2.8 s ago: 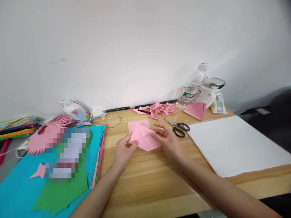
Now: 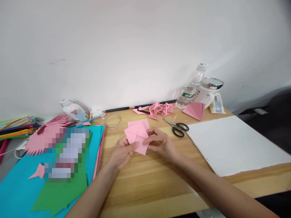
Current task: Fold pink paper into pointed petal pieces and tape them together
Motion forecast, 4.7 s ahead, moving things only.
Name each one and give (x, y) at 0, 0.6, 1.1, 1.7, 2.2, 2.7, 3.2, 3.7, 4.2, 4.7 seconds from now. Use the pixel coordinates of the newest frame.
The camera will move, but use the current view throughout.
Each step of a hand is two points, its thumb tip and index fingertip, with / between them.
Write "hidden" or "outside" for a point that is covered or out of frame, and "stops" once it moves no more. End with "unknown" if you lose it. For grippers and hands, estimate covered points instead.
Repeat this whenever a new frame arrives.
left hand: (140, 143)/(141, 136) (143, 145)/(143, 135) (145, 144)/(147, 137) (142, 141)/(143, 139) (142, 140)/(144, 138) (145, 143)/(144, 139) (146, 145)/(145, 139) (142, 139)/(144, 138) (146, 146)/(147, 145) (143, 141)/(147, 145)
right hand: (144, 146)/(143, 145) (146, 143)/(145, 142) (146, 140)/(149, 141) (145, 142)/(144, 141) (145, 143)/(143, 139) (144, 142)/(143, 140) (144, 144)/(143, 142) (144, 144)/(143, 141) (145, 142)/(145, 140) (146, 141)/(145, 139)

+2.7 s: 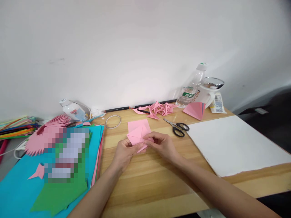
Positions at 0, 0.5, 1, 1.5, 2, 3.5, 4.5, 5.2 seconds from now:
left hand: (144, 143)/(144, 139) (146, 145)/(145, 139) (142, 140)/(144, 138) (146, 147)/(147, 145) (143, 142)/(147, 145) (146, 147)/(146, 143) stops
right hand: (144, 142)/(143, 140) (144, 144)/(143, 142) (144, 144)/(143, 141) (145, 142)/(145, 140) (146, 141)/(145, 139) (146, 145)/(143, 140) (148, 144)/(147, 127) (150, 146)/(146, 129)

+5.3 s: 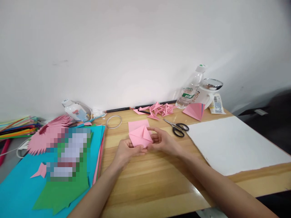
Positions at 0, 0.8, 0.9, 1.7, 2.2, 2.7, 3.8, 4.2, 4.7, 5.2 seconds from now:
folded pink origami paper: (141, 137) (145, 136) (145, 136) (146, 142) (147, 145) (150, 151) (145, 149) (143, 148) (143, 148) (145, 146)
left hand: (147, 147)/(146, 143) (147, 150)/(147, 138) (147, 151)/(147, 137) (143, 142)/(144, 138) (142, 140)/(143, 139) (143, 142)/(142, 145) (142, 159)/(145, 156) (138, 155)/(142, 152) (138, 154)/(141, 158) (138, 154)/(141, 159)
right hand: (149, 148)/(145, 130) (150, 145)/(145, 132) (150, 145)/(146, 131) (149, 138)/(146, 135) (149, 139)/(144, 136) (149, 142)/(143, 138) (148, 163)/(144, 162) (148, 154)/(147, 157) (149, 151)/(147, 155) (152, 164)/(144, 158)

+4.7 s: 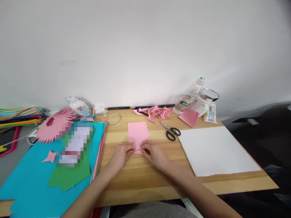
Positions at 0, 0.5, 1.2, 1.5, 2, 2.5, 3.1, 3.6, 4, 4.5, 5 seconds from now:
left hand: (133, 151)/(136, 155) (134, 151)/(135, 156) (132, 153)/(136, 154) (132, 150)/(135, 151) (132, 150)/(136, 150) (133, 150)/(136, 151) (135, 151)/(139, 154) (135, 151)/(139, 153) (134, 151)/(138, 153) (134, 150)/(138, 149) (136, 152)/(137, 149)
right hand: (143, 150)/(141, 153) (144, 162)/(139, 156) (144, 168)/(135, 157) (144, 169)/(135, 157) (144, 169)/(135, 157) (144, 170)/(135, 156) (145, 170)/(135, 158) (146, 169)/(135, 158) (145, 154)/(143, 149) (144, 150)/(143, 152) (144, 151)/(141, 151)

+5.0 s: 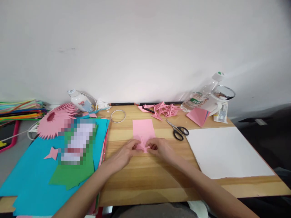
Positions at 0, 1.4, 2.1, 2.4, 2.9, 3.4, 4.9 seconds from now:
left hand: (143, 152)/(143, 148) (141, 169)/(148, 157) (143, 169)/(147, 156) (143, 168)/(144, 157) (142, 167)/(146, 156) (142, 168)/(145, 158) (137, 170)/(143, 159)

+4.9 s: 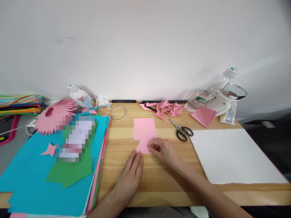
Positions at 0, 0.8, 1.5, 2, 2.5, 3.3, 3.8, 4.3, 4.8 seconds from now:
folded pink origami paper: (145, 147) (145, 146) (145, 146) (147, 147) (144, 148) (148, 152) (146, 152) (150, 150) (151, 153)
left hand: (136, 170)/(143, 159) (149, 162)/(145, 155) (160, 182)/(150, 155) (156, 184)/(150, 156) (156, 185)/(151, 157) (157, 185)/(152, 160) (159, 185)/(153, 159) (157, 185)/(153, 160) (155, 182)/(151, 160)
right hand: (151, 149)/(149, 150) (153, 150)/(151, 152) (155, 150)/(153, 153) (154, 155)/(153, 156) (149, 157)/(148, 156) (141, 150)/(143, 153) (136, 146)/(135, 147) (152, 144)/(146, 139) (151, 150)/(150, 151)

